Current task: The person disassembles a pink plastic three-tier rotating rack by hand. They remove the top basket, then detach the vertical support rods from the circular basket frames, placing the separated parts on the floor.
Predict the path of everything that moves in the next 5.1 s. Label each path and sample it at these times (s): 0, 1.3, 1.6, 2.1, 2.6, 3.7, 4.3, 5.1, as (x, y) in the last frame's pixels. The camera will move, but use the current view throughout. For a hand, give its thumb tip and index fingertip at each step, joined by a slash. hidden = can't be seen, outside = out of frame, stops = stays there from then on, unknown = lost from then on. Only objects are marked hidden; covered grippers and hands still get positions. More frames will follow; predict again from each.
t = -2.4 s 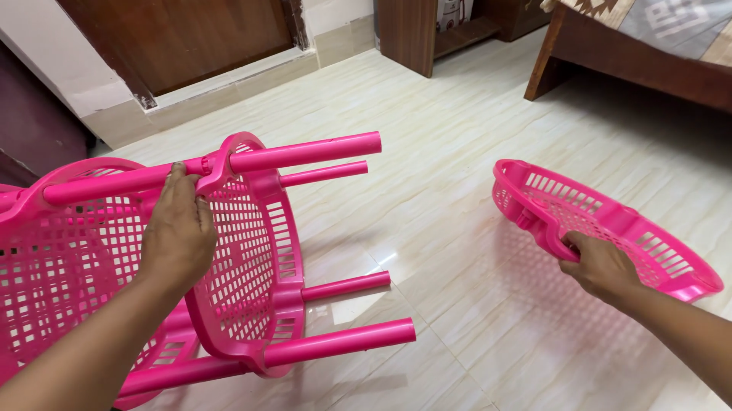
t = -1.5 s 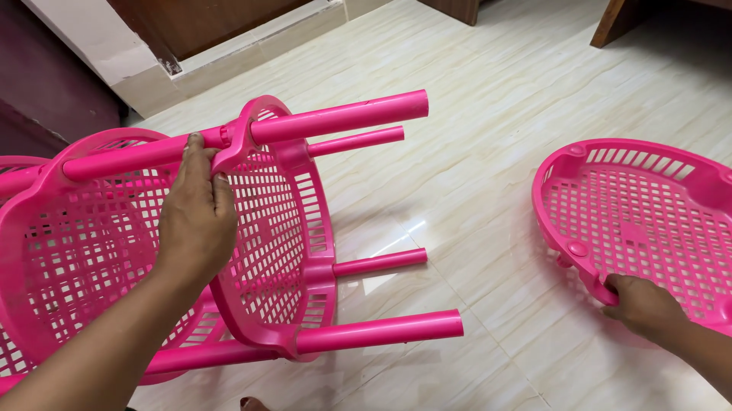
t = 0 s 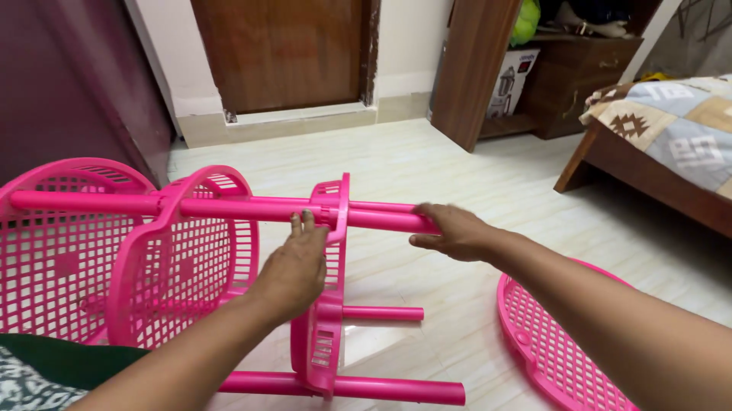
pink tiered plastic rack: (183, 268) (189, 284) (183, 287) (188, 279) (191, 281) (181, 283) (187, 278) (187, 278)
pink support rod: (412, 221) (459, 254) (448, 256) (458, 256) (461, 255) (451, 253) (456, 254) (460, 252)
left hand: (319, 257)/(319, 225) (303, 263)/(303, 251) (339, 269)/(326, 250) (394, 301)/(336, 262) (382, 284)/(339, 272) stops
right hand: (417, 239)/(422, 211) (414, 272)/(425, 264) (418, 282)/(440, 278) (425, 275)/(435, 270) (424, 267)/(434, 265) (420, 278)/(438, 273) (423, 280)/(444, 276) (428, 251)/(437, 266)

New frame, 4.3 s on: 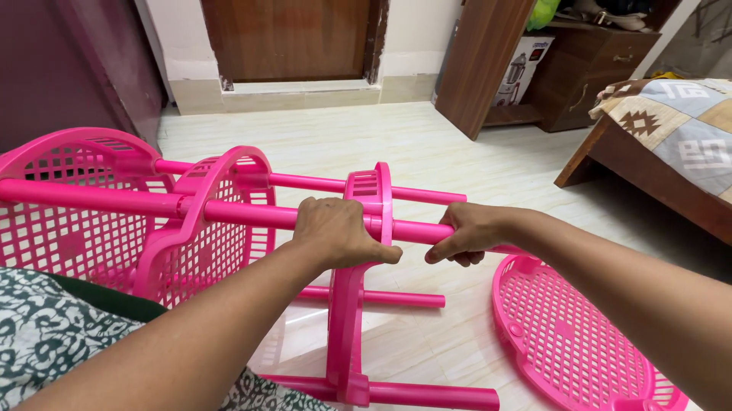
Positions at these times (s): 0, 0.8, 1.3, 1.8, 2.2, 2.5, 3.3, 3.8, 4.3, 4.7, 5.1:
pink tiered plastic rack: (206, 242) (206, 242) (208, 241) (206, 241) (208, 241) (204, 240) (210, 239) (214, 236) (224, 241) (230, 239) (221, 236)
pink support rod: (467, 239) (469, 236) (470, 235) (467, 236) (465, 234) (470, 236) (471, 233) (496, 247) (584, 381) (550, 382) (550, 382)
left hand: (394, 263)/(349, 246) (394, 260)/(348, 245) (394, 259)/(347, 239) (393, 259)/(348, 242) (392, 258)/(347, 238) (393, 258)/(347, 240) (394, 258)/(349, 237) (394, 258)/(349, 239) (394, 261)/(347, 235) (395, 251)/(346, 224) (399, 222)/(368, 169)
right hand: (431, 261)/(451, 259) (439, 234)/(445, 249) (438, 243)/(439, 225) (437, 237)/(444, 246) (444, 248)/(443, 229) (440, 249)/(443, 236) (450, 257)/(458, 230) (496, 275)/(507, 257) (573, 378)/(576, 383) (527, 362)/(538, 338) outside/(401, 379)

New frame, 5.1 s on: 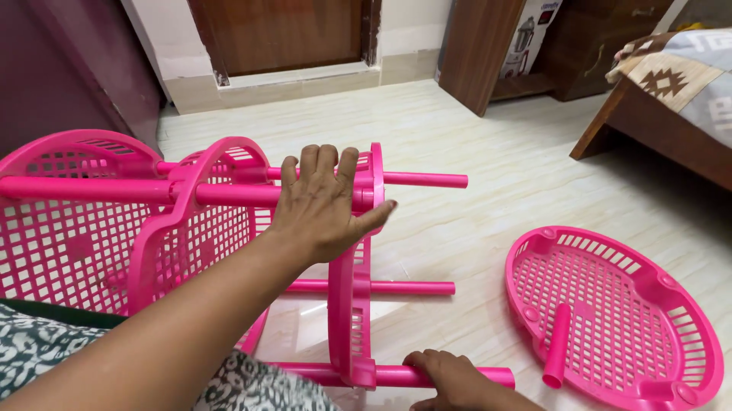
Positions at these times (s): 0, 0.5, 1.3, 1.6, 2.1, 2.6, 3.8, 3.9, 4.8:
pink tiered plastic rack: (194, 240) (203, 224) (205, 247) stops
pink support rod: (446, 377) (437, 333) (489, 295) (486, 292) (482, 287) (483, 282) (484, 275) (486, 274) (488, 269)
left hand: (387, 208)/(350, 153) (305, 348)/(300, 279) (406, 320)/(341, 270) (395, 314)/(343, 281) (393, 312)/(345, 288) (401, 307)/(349, 280) (408, 306)/(336, 262) (405, 304)/(338, 267) (403, 293)/(341, 261)
right hand: (416, 410)/(409, 366) (422, 332)/(417, 319) (454, 290)/(449, 292) (447, 286)/(457, 300) (447, 287)/(448, 278) (464, 280)/(467, 276) (476, 283)/(475, 271) (475, 283)/(475, 271) (484, 272)/(480, 272)

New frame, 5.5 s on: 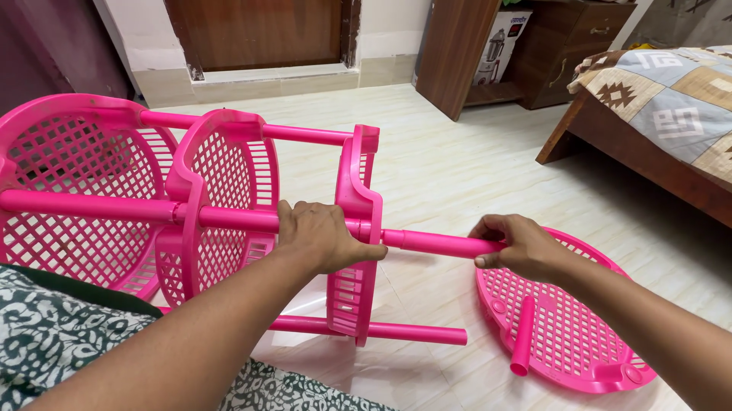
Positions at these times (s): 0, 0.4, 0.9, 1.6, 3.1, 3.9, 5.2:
pink tiered plastic rack: (204, 215) (205, 213) (216, 209) (218, 213) (209, 214) (198, 220) (195, 217)
pink support rod: (460, 247) (551, 315) (545, 380) (544, 359) (542, 366) stops
pink support rod: (417, 333) (417, 333) (417, 333) (417, 333) (438, 283) (460, 268) (454, 260)
left hand: (386, 259)/(329, 232) (384, 260)/(329, 239) (385, 261)/(330, 244) (386, 262)/(328, 245) (312, 288)/(295, 267) (379, 293)/(327, 252) (375, 288)/(329, 254)
right hand: (469, 264)/(471, 247) (548, 315)/(546, 324) (538, 393)/(548, 389) (524, 383)/(541, 371) (427, 293)/(423, 285) (442, 271)/(440, 282) (445, 271)/(447, 260)

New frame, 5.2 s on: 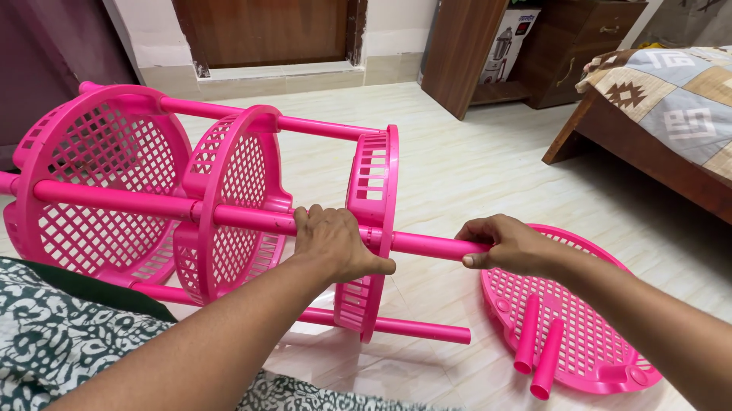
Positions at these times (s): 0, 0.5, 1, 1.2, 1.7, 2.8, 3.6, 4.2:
pink tiered plastic rack: (220, 205) (219, 207) (218, 207) (219, 207) (222, 208) (225, 207) (242, 204) (245, 208)
pink support rod: (464, 251) (468, 254) (469, 255) (470, 252) (470, 251) (469, 263) (582, 369) (556, 366)
right hand: (456, 262)/(457, 253) (479, 263)/(483, 265) (485, 258)/(489, 271) (486, 261)/(489, 269) (485, 270)/(485, 257) (505, 290)/(500, 274) (574, 386)/(578, 382) (508, 346)/(507, 313)

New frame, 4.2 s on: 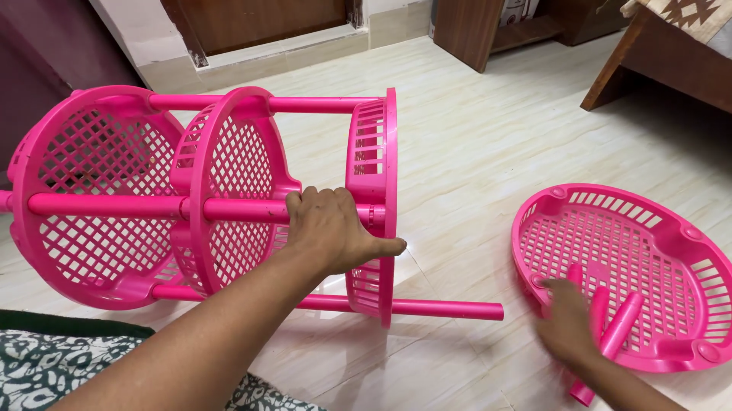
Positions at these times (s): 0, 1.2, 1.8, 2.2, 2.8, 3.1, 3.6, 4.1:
pink tiered plastic rack: (215, 200) (240, 174) (214, 181) (185, 209) (170, 203) stops
pink support rod: (447, 308) (433, 316) (475, 286) (479, 253) (481, 233) (480, 230) (474, 221) (481, 223)
left hand: (403, 253)/(345, 230) (288, 277)/(294, 243) (315, 274)/(303, 243) (323, 259)/(304, 238) (374, 258)/(306, 204) (371, 252)/(311, 211) stops
right hand: (544, 319)/(541, 283) (445, 334)/(443, 317) (484, 309)/(486, 311) (492, 269)/(481, 271) (472, 228)/(472, 254) (461, 234)/(469, 251) (466, 232)/(482, 237) (472, 222)/(478, 240)

